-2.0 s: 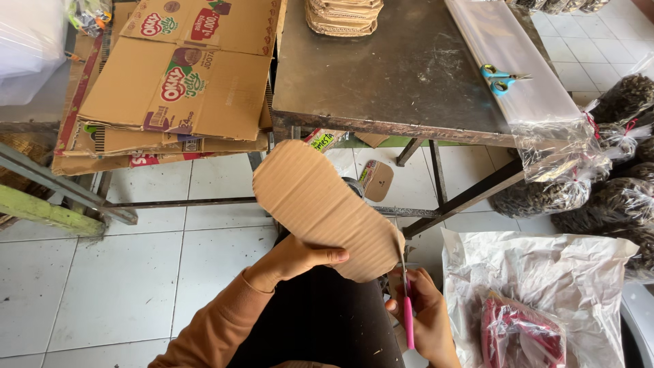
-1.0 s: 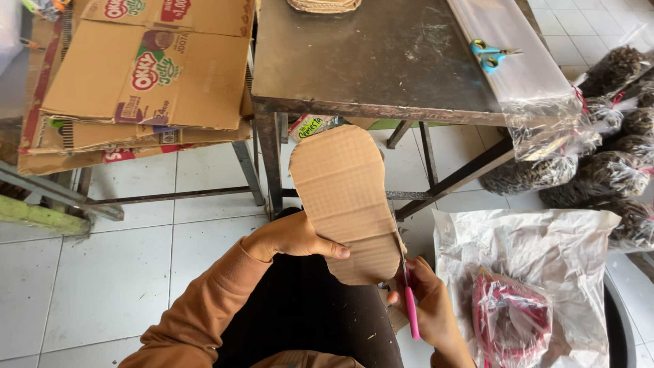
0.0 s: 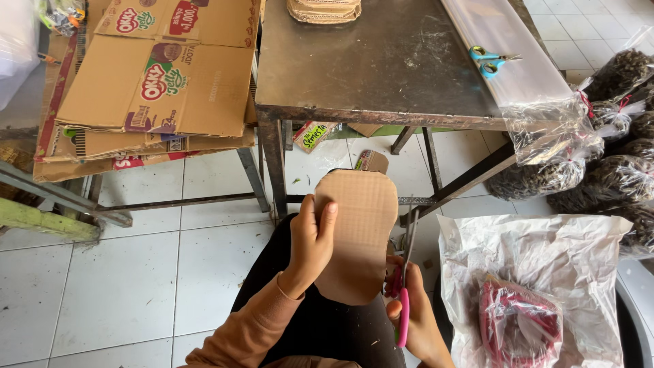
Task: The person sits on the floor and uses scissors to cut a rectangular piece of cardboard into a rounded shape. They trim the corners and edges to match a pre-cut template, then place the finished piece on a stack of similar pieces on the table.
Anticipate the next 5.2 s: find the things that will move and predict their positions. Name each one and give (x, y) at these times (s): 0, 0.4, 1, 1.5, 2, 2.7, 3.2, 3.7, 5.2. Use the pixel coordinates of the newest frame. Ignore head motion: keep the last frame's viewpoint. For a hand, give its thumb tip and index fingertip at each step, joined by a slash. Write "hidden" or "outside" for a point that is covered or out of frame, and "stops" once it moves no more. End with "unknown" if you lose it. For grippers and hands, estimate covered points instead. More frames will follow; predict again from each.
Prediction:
pink-handled scissors: (404, 281) (398, 284) (405, 281) (414, 264) (417, 262) (441, 234) (406, 247) (378, 214) (296, 193)
rounded cardboard cutout: (355, 235) (365, 250) (364, 266) (358, 252) (350, 244) (352, 147) outside outside outside
flattened Okky Jelly cardboard box: (167, 53) (167, 53) (167, 53) (167, 53) (167, 53) (167, 53) (167, 53) (167, 53) (130, 71)
left hand: (335, 203)/(326, 212) (346, 214)/(339, 215) (350, 231)/(339, 228) (355, 221)/(343, 212) (359, 221)/(345, 204) (323, 112)/(328, 106) outside outside (146, 192)/(137, 162)
right hand: (390, 304)/(390, 261) (378, 292)/(384, 270) (381, 292)/(391, 273) (395, 275)/(399, 253) (400, 280)/(402, 253) (432, 242)/(422, 226) (389, 248)/(389, 241) (365, 219)/(367, 208) (289, 211)/(291, 187)

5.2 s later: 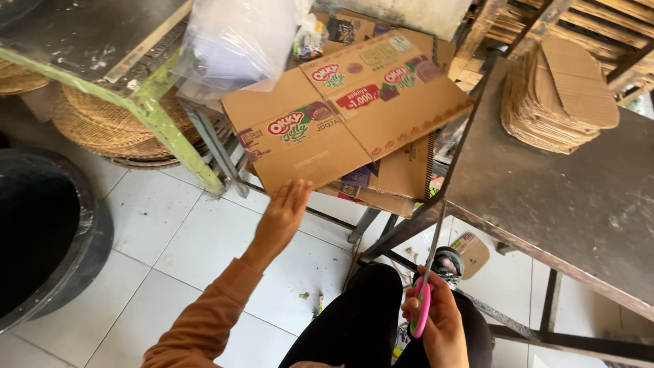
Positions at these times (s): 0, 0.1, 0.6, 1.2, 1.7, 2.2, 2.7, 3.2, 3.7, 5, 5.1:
pink-handled scissors: (425, 281) (410, 269) (383, 220) (369, 203) (349, 171) (351, 161) (343, 175) (334, 159) (340, 131) (271, 196) (268, 186)
flattened Okky Jelly cardboard box: (342, 110) (337, 116) (336, 121) (339, 120) (332, 126) (331, 131) (326, 143) (327, 141) (331, 128) (310, 158) (313, 156)
left hand: (296, 205)/(305, 181) (274, 208)/(282, 184) (327, 189)/(319, 158) (306, 166)/(308, 145) (302, 176)/(306, 152) (302, 179)/(308, 158) (304, 187)/(307, 164) (303, 193)/(307, 169) (309, 186)/(313, 159) (140, 196)/(142, 183) (144, 202)/(142, 187)
right hand: (411, 297)/(421, 270) (400, 288)/(405, 262) (377, 232)/(374, 215) (369, 213)/(359, 204) (356, 159)/(343, 175) (357, 148)/(344, 169) (339, 163)/(330, 172) (330, 151)/(322, 159) (333, 121)/(320, 130) (284, 180)/(265, 212) (277, 170)/(259, 200)

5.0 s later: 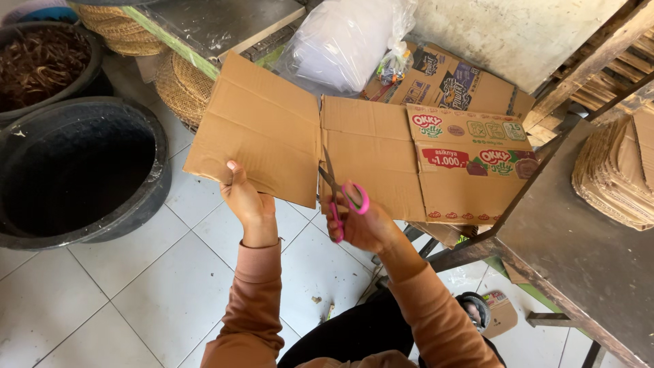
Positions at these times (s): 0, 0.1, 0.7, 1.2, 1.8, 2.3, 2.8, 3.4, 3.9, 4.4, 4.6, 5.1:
pink-handled scissors: (337, 190) (336, 181) (334, 186) (335, 171) (327, 160) (354, 172) outside outside outside outside outside outside
flattened Okky Jelly cardboard box: (393, 162) (397, 161) (408, 155) (406, 153) (408, 150) (409, 168) stops
plain rectangular cardboard piece: hidden hidden hidden hidden hidden (279, 145) (488, 247) (591, 326) (529, 349) (532, 351) (532, 351) outside
left hand: (231, 161)/(233, 151) (233, 166)/(233, 154) (236, 186)/(240, 174) (238, 185)/(237, 172) (235, 190)/(235, 179) (233, 191)/(232, 177) (393, 215)/(394, 208) (463, 319)/(461, 289) (430, 367)/(434, 345) (432, 367)/(434, 342) (434, 367)/(436, 342) outside/(438, 353)
right hand: (353, 179)/(327, 203) (348, 169)/(324, 192) (331, 173)/(320, 189) (332, 154)/(321, 175) (318, 141)/(308, 148) (358, 155)/(343, 161) outside/(565, 359) outside outside outside outside outside

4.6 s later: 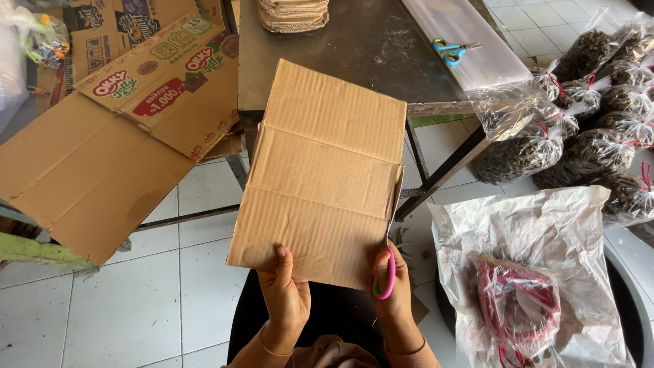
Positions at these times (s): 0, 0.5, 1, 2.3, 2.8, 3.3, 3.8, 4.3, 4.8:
pink-handled scissors: (388, 254) (401, 246) (418, 231) (352, 265) (339, 289) (339, 301) (338, 304) (332, 300) (331, 300)
plain rectangular cardboard piece: (321, 176) (332, 189) (344, 206) (330, 144) (310, 181) (301, 200) (313, 205) (308, 224) (301, 232)
left hand: (282, 251)/(274, 235) (291, 255)/(285, 239) (276, 250)/(276, 231) (322, 222)/(327, 221) (309, 250)/(314, 252) (310, 262)/(315, 258) (317, 277)/(319, 273) (311, 288)/(315, 283) (311, 296)/(315, 294)
right hand: (384, 251)/(376, 246) (403, 241)/(385, 235) (424, 235)/(403, 219) (344, 293)/(336, 253) (332, 312)/(323, 281) (327, 324)/(327, 294) (326, 324)/(323, 295) (323, 310)/(321, 305) (324, 304)/(315, 311)

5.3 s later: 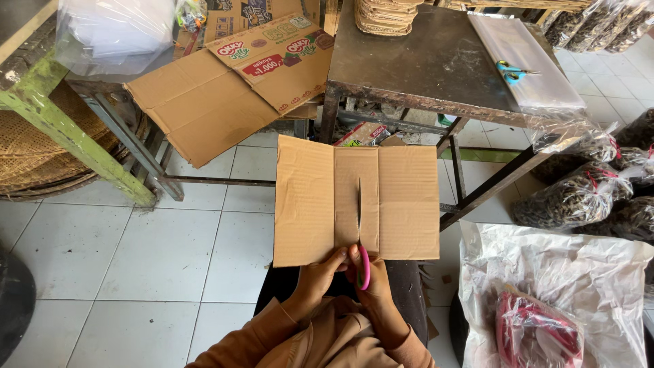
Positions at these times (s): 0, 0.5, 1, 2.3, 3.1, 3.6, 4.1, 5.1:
pink-handled scissors: (361, 248) (381, 266) (384, 261) (368, 244) (364, 238) (360, 222) (359, 215) (390, 255)
plain rectangular cardboard piece: (350, 201) (318, 132) (344, 170) (352, 209) (345, 220) (336, 225) (326, 228) (319, 150)
left hand: (342, 251)/(345, 253) (314, 190)/(315, 191) (334, 232)/(336, 232) (341, 266)/(346, 265) (335, 274)/(337, 274) (334, 276)/(335, 278) (332, 279)/(332, 281) (339, 216)/(340, 210)
right hand: (355, 246)/(345, 256) (391, 277)/(360, 270) (400, 268)/(361, 265) (361, 245)/(352, 251) (358, 231)/(346, 238) (358, 218)/(345, 222) (357, 211)/(341, 214) (376, 264)/(375, 238)

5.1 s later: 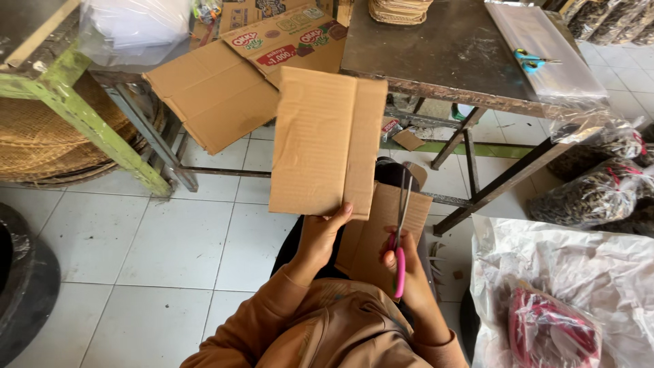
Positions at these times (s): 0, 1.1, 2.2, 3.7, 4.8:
pink-handled scissors: (399, 245) (398, 245) (413, 246) (418, 251) (414, 256)
plain rectangular cardboard piece: (327, 143) (347, 150) (350, 189) (364, 138) (389, 149)
left hand: (348, 208)/(348, 203) (349, 214)/(353, 206) (371, 244)/(371, 251) (334, 191)/(336, 185) (334, 170)/(321, 153)
right hand: (384, 254)/(383, 230) (393, 261)/(380, 235) (408, 261)/(406, 226) (402, 265)/(400, 242) (400, 273)/(398, 250)

